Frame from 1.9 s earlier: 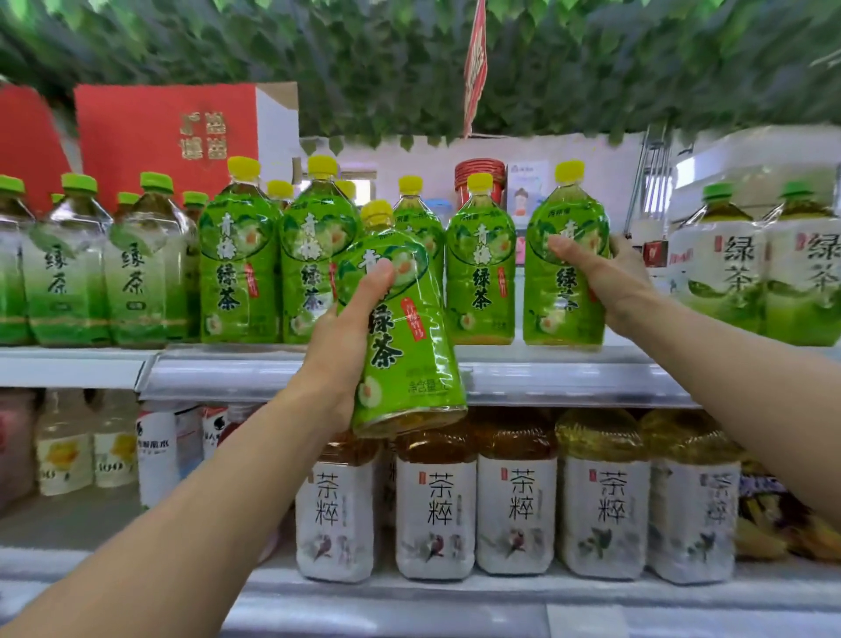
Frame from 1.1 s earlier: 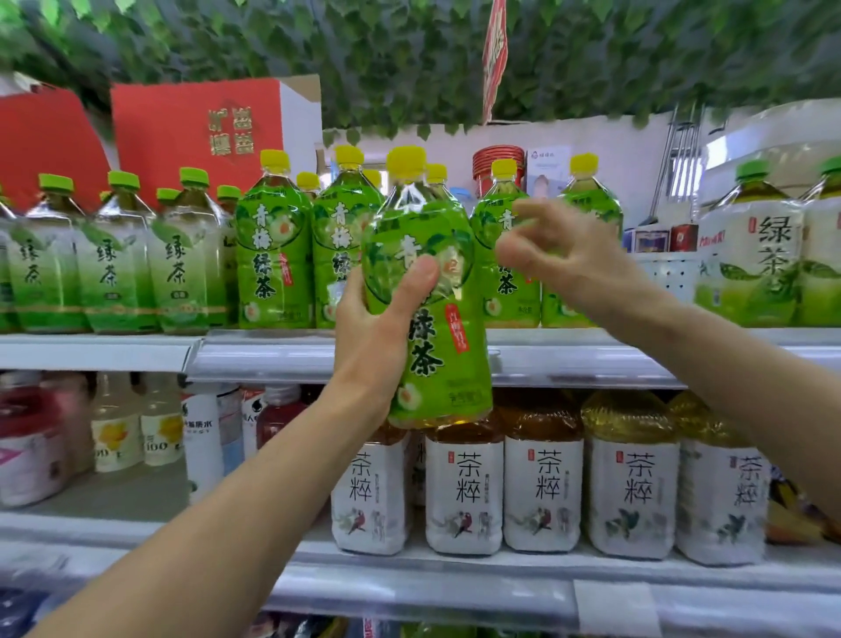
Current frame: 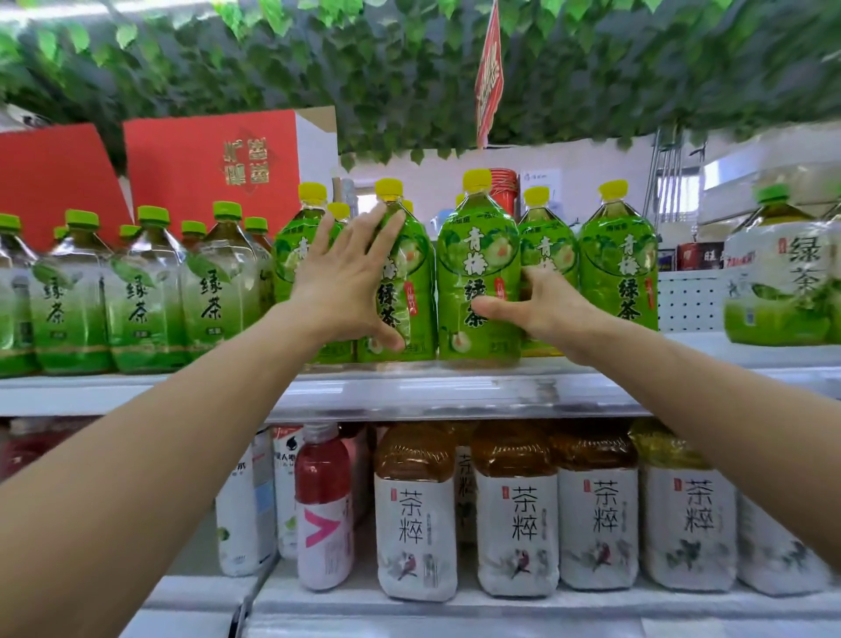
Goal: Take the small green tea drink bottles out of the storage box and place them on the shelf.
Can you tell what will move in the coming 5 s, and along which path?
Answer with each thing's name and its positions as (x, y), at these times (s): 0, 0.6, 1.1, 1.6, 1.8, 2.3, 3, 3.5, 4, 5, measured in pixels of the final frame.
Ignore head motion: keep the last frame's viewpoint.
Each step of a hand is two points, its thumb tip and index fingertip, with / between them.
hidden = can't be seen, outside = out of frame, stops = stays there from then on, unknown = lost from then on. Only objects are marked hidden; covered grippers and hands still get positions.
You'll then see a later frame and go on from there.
yellow-capped green plum tea bottle: hidden hidden hidden outside outside outside outside outside outside (506, 379)
yellow-capped green plum tea bottle: hidden hidden hidden outside outside outside outside outside outside (586, 250)
left hand: (407, 348)/(398, 205) (410, 343)/(398, 207) (331, 552)/(319, 464) outside outside outside outside outside outside/(292, 613) (510, 310)/(475, 319)
right hand: (459, 309)/(487, 291) (458, 324)/(509, 279) (396, 547)/(425, 483) outside outside outside outside outside outside (577, 206)/(577, 215)

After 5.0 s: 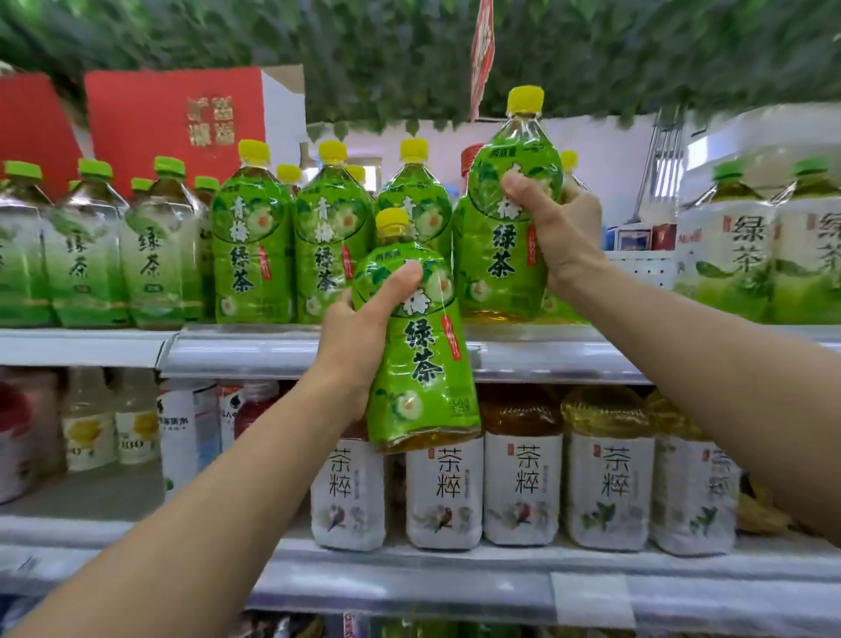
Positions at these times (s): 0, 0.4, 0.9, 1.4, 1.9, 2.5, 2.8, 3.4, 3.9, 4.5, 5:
yellow-capped green plum tea bottle: (414, 339) (414, 340) (418, 339) (551, 244) (650, 194) (583, 239) stops
yellow-capped green plum tea bottle: (510, 217) (494, 228) (493, 238) stops
left hand: (424, 273)/(404, 284) (425, 276)/(411, 285) (426, 274)/(413, 285) (593, 197)/(529, 178) (532, 296)/(523, 157) (535, 291)/(521, 167) (534, 291)/(519, 168) (530, 284)/(498, 194) (335, 538)/(325, 451) outside outside
right hand: (496, 170)/(515, 183) (482, 202)/(509, 207) (475, 213)/(499, 197) (523, 342)/(539, 269) (622, 232)/(625, 209) (569, 273)/(580, 249) (550, 283)/(569, 263) (568, 299)/(617, 242) (394, 530)/(421, 465) outside outside

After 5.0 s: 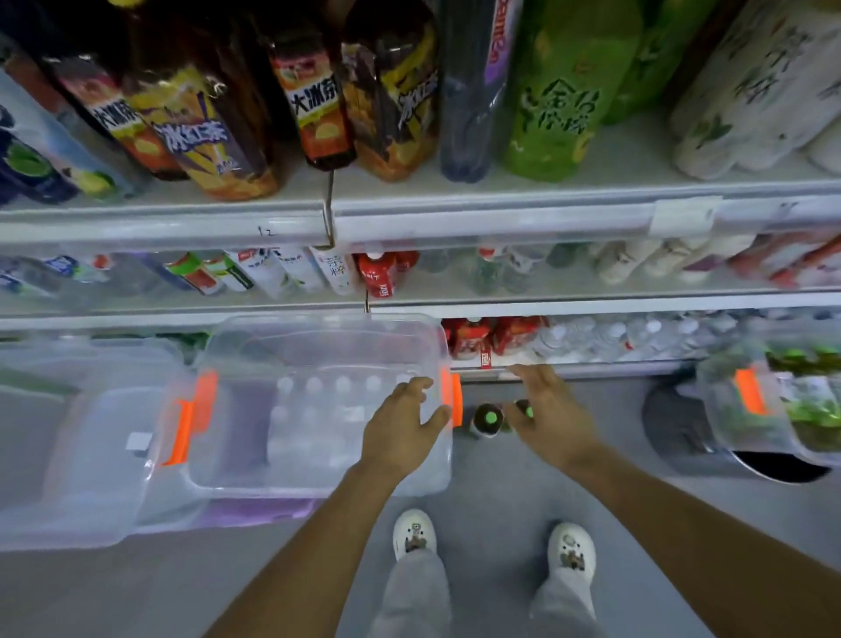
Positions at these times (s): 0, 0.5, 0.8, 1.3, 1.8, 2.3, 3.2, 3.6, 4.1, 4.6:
large white-label green tea bottle: (488, 421) (488, 421) (488, 421) (488, 421) (486, 420) (506, 439) outside hidden hidden hidden
large white-label green tea bottle: (524, 412) (524, 412) (524, 412) (524, 412) (531, 421) (569, 428) outside hidden hidden hidden
left hand: (446, 403)/(431, 378) (598, 436)/(582, 421) (591, 443)/(573, 432) (516, 443)/(480, 417) (500, 434)/(473, 413) (520, 449)/(487, 427) outside unknown
right hand: (509, 401)/(513, 364) (657, 419)/(651, 385) (641, 441)/(635, 405) (550, 435)/(537, 393) (543, 431)/(512, 408) (570, 447)/(568, 414) outside unknown

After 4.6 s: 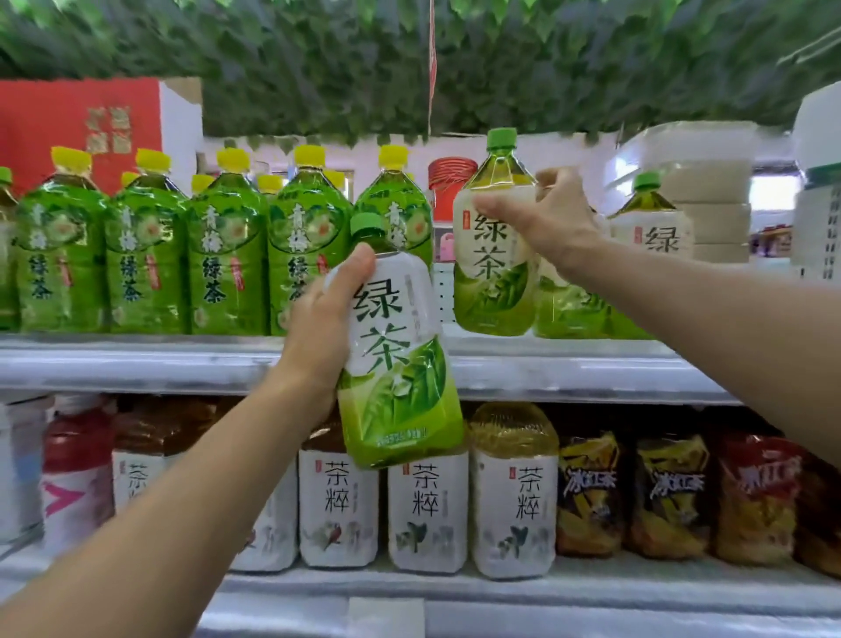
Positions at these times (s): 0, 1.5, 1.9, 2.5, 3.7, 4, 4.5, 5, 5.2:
large white-label green tea bottle: (392, 349) (392, 358) (386, 357) (387, 353) (513, 255) (611, 221) (585, 257) stops
large white-label green tea bottle: (495, 242) (489, 263) (489, 263) (489, 263) hidden hidden hidden hidden hidden
large white-label green tea bottle: (650, 250) (648, 262) (655, 262) (667, 256) (543, 251) (509, 250) stops
left hand: (373, 250)/(389, 283) (375, 258)/(378, 285) (377, 256)/(381, 295) (375, 255)/(384, 287) (526, 173)/(456, 178) (543, 269)/(457, 197) (545, 293)/(446, 209) (541, 296)/(441, 214) (541, 298)/(444, 216)
right hand: (474, 194)/(530, 173) (612, 224)/(679, 198) (613, 281)/(636, 269) (622, 280)/(637, 259) (483, 324)/(513, 258) (575, 248)/(611, 222) (566, 271)/(582, 254) (567, 282)/(559, 260) (558, 278)/(563, 260)

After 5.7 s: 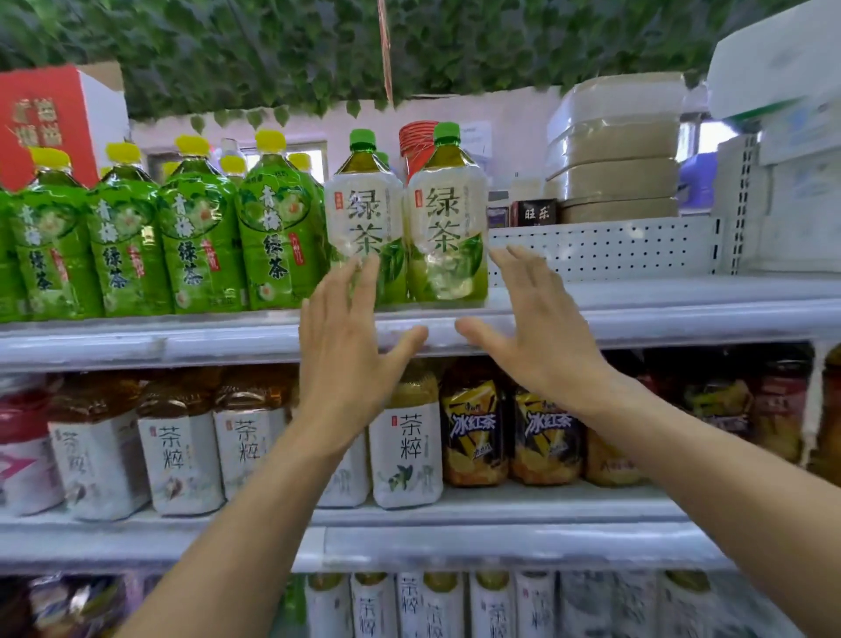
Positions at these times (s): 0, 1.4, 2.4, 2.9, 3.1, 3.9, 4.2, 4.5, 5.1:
small green tea bottle: hidden outside outside outside outside (646, 403) (570, 317) (551, 318) (550, 319)
small green tea bottle: hidden outside outside outside outside (799, 328) (660, 172) (592, 200) (588, 211)
left hand: (422, 323)/(368, 251) outside outside outside outside (640, 248)/(644, 279) (578, 175)/(578, 208) (555, 192)/(563, 218) (546, 193)/(558, 216)
right hand: (459, 319)/(491, 246) outside outside outside outside (776, 164)/(780, 224) (698, 11)/(689, 75) (590, 86)/(586, 132) (556, 221)/(558, 220)

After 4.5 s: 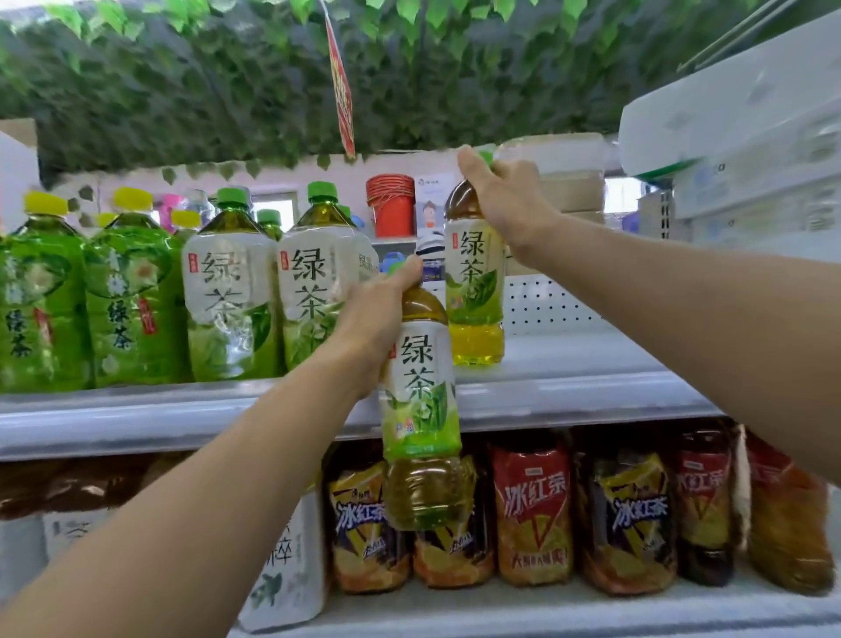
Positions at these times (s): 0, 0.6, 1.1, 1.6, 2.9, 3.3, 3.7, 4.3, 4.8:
small green tea bottle: (419, 395) (419, 395) (419, 396) (421, 397) (530, 266) (499, 275) (491, 276) (544, 291) hidden
small green tea bottle: (474, 260) (466, 272) (453, 277) (446, 279) (449, 280) (445, 280) (439, 279) (494, 296) hidden
left hand: (421, 254)/(432, 282) (412, 255)/(428, 279) (409, 255)/(429, 276) (410, 257)/(434, 277) (475, 316)/(425, 285) (466, 318)/(421, 280) (462, 318)/(417, 279) (571, 473)/(537, 417) outside
right hand: (459, 147)/(461, 192) (432, 284)/(448, 280) (439, 332)/(441, 314) (432, 333)/(434, 316) (508, 282)/(513, 266) (478, 294)/(483, 281) (473, 305)/(481, 285) (633, 450)/(625, 400) outside

